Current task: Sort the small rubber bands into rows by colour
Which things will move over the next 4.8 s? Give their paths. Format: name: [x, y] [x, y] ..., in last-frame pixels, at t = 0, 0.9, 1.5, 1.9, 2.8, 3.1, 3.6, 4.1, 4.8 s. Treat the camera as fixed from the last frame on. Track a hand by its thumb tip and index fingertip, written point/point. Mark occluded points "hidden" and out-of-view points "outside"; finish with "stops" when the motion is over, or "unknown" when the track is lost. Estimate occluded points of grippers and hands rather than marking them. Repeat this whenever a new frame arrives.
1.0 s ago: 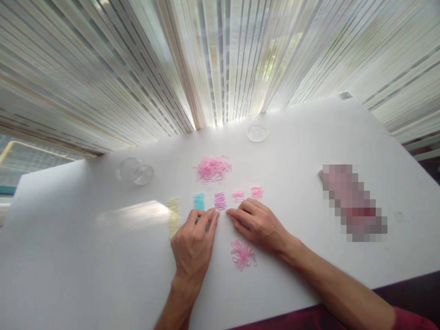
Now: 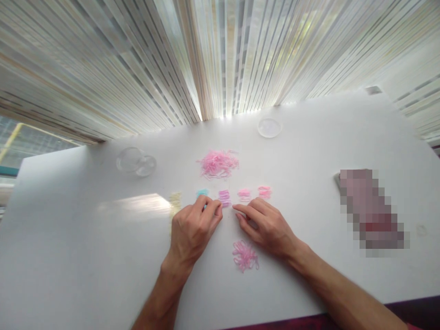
pink rubber band: hidden hidden hidden hidden hidden hidden [255, 250] [265, 216] [267, 195]
left hand: [217, 204]/[218, 207] [216, 217]/[217, 216] [219, 232]/[221, 230] [220, 242]/[222, 240] [240, 262]/[241, 262] [240, 267]/[242, 266] [233, 266]/[239, 264] [232, 264]/[237, 262] [231, 261]/[235, 259]
right hand: [241, 214]/[234, 209] [238, 217]/[228, 211] [238, 216]/[227, 208] [238, 216]/[227, 206] [263, 256]/[256, 257] [261, 259]/[254, 255] [263, 253]/[256, 252] [273, 219]/[268, 219] [273, 199]/[268, 196]

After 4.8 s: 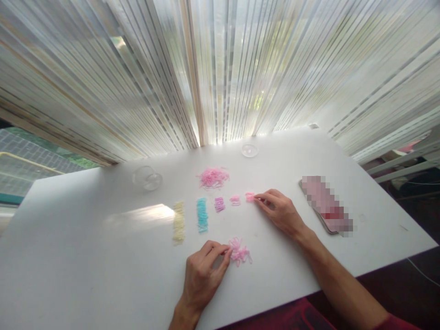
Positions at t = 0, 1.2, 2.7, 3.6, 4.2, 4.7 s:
purple rubber band: hidden [241, 223] [231, 209] [243, 211] stops
left hand: [228, 252]/[231, 251] [236, 225]/[239, 224] [225, 211]/[226, 205] [236, 211]/[237, 209] [237, 215]/[240, 215] [235, 215]/[237, 214]
right hand: [257, 200]/[253, 199] [249, 221]/[245, 223] [254, 209]/[250, 209] [252, 213]/[249, 210] [250, 213]/[246, 214] [249, 213]/[245, 213]

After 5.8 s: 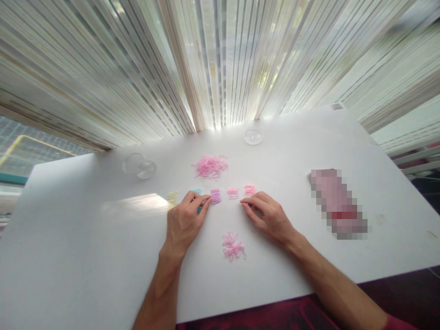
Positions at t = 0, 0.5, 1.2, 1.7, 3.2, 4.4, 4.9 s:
light pink rubber band: hidden hidden hidden hidden hidden [241, 216] [233, 195]
left hand: [207, 200]/[209, 197] [213, 210]/[216, 207] [224, 249]/[229, 245] [228, 230]/[231, 228] [224, 247]/[229, 243] [236, 222]/[238, 219] [228, 197]/[229, 196]
right hand: [246, 205]/[240, 205] [245, 217]/[241, 219] [240, 236]/[239, 239] [246, 226]/[244, 230] [234, 238]/[231, 238] [248, 214]/[246, 216] [253, 206]/[248, 201]

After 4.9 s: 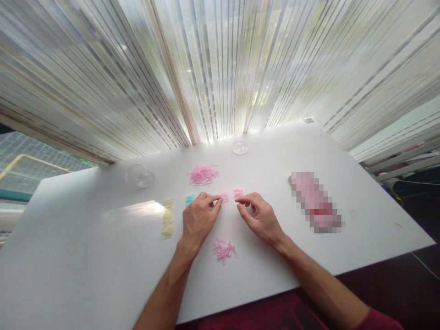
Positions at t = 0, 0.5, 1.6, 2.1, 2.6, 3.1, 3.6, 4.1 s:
light pink rubber band: hidden hidden hidden hidden hidden hidden [219, 231] [224, 199]
left hand: [219, 200]/[220, 199] [218, 201]/[218, 199] [210, 225]/[214, 223] [209, 246]/[214, 246] [209, 244]/[214, 244] [211, 242]/[215, 239] [213, 234]/[217, 234] [219, 200]/[221, 199]
right hand: [239, 205]/[235, 202] [240, 205]/[235, 203] [239, 208]/[234, 208] [228, 232]/[225, 235] [226, 238]/[222, 238] [225, 236]/[223, 238] [228, 230]/[225, 232] [248, 202]/[244, 202]

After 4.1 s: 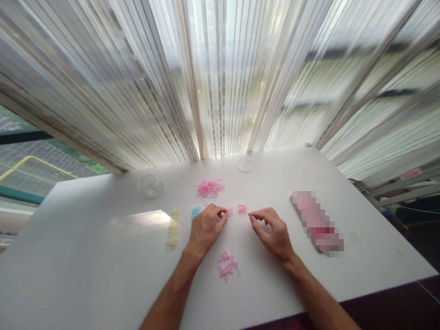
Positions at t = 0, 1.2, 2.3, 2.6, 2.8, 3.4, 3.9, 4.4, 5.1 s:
pink rubber band: hidden hidden [218, 251] [222, 237] [221, 236] [223, 240] [239, 213] [244, 209] [242, 208]
left hand: [224, 214]/[226, 213] [218, 258]/[221, 258] [213, 252]/[217, 253] [219, 243]/[221, 237] [216, 238]/[219, 235] [216, 246]/[217, 244] [218, 247]/[218, 241] [219, 249]/[222, 245] [221, 253]/[225, 251]
right hand: [253, 217]/[249, 217] [234, 257]/[234, 256] [224, 256]/[221, 253] [225, 236]/[224, 239] [226, 236]/[225, 239] [227, 240]/[224, 243] [243, 217]/[239, 219] [249, 210]/[245, 211] [245, 212]/[241, 205]

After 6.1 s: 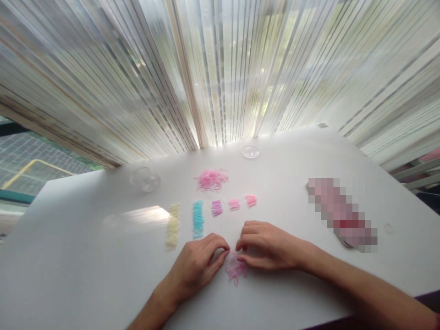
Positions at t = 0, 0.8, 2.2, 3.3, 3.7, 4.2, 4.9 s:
pink rubber band: hidden [233, 248] [231, 245] [253, 200] [253, 200] [252, 202] hidden
right hand: [240, 259]/[239, 256] [242, 248]/[239, 253] [240, 245]/[236, 248] [259, 199]/[255, 201] [259, 199]/[256, 202] [260, 203]/[257, 204] [241, 249]/[241, 252]

